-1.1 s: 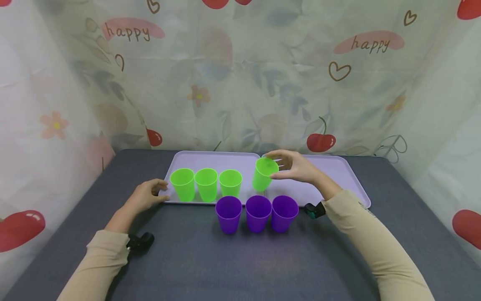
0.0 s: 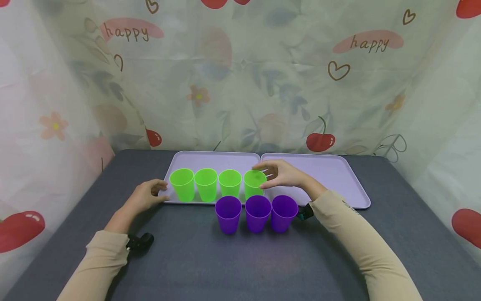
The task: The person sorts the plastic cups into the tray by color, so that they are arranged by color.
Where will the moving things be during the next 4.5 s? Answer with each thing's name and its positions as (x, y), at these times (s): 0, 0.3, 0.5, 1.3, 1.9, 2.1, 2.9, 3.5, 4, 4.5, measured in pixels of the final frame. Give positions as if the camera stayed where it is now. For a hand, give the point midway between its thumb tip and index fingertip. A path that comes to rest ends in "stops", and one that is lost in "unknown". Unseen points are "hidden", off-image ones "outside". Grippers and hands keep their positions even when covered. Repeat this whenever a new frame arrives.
left hand: (172, 190) (172, 190) (172, 190) (172, 190) (172, 190) (171, 188) (213, 193) (231, 205) (231, 204) (228, 199)
right hand: (256, 177) (260, 173) (268, 169) (333, 177) (355, 198) stops

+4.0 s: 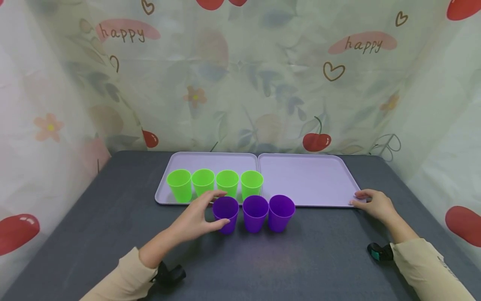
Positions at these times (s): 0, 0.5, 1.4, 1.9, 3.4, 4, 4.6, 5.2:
purple plastic cup: (225, 215) (223, 207) (226, 177) (245, 164) (274, 178) (274, 183) stops
left hand: (228, 204) (225, 199) (226, 172) (244, 163) (275, 174) (276, 178) (272, 172) (257, 192)

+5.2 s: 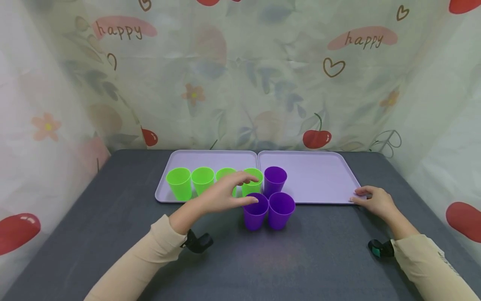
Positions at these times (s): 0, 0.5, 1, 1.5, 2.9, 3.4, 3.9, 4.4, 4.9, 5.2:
purple plastic cup: (256, 212) (256, 212) (255, 211) (255, 211) (259, 183) (268, 172) (283, 165) (301, 170) (304, 176) (301, 179)
left hand: (257, 190) (254, 201) (255, 203) (255, 203) (259, 179) (267, 168) (283, 162) (298, 165) (303, 169) (301, 171)

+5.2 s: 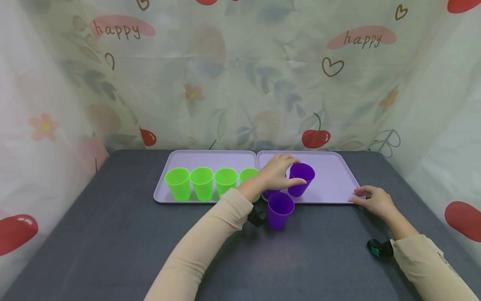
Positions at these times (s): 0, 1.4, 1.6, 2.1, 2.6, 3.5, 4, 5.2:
purple plastic cup: (280, 211) (280, 211) (280, 211) (280, 211) (280, 210) (281, 210) (281, 211) (292, 204)
left hand: (300, 171) (297, 171) (293, 177) (280, 198) (278, 201) (281, 201) (282, 201) (292, 199)

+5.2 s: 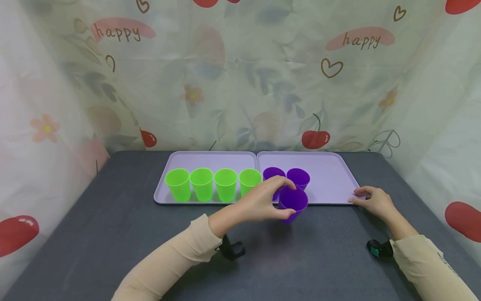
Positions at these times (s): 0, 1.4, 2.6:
purple plastic cup: (292, 204) (319, 188) (319, 185)
left hand: (292, 199) (318, 184) (320, 179)

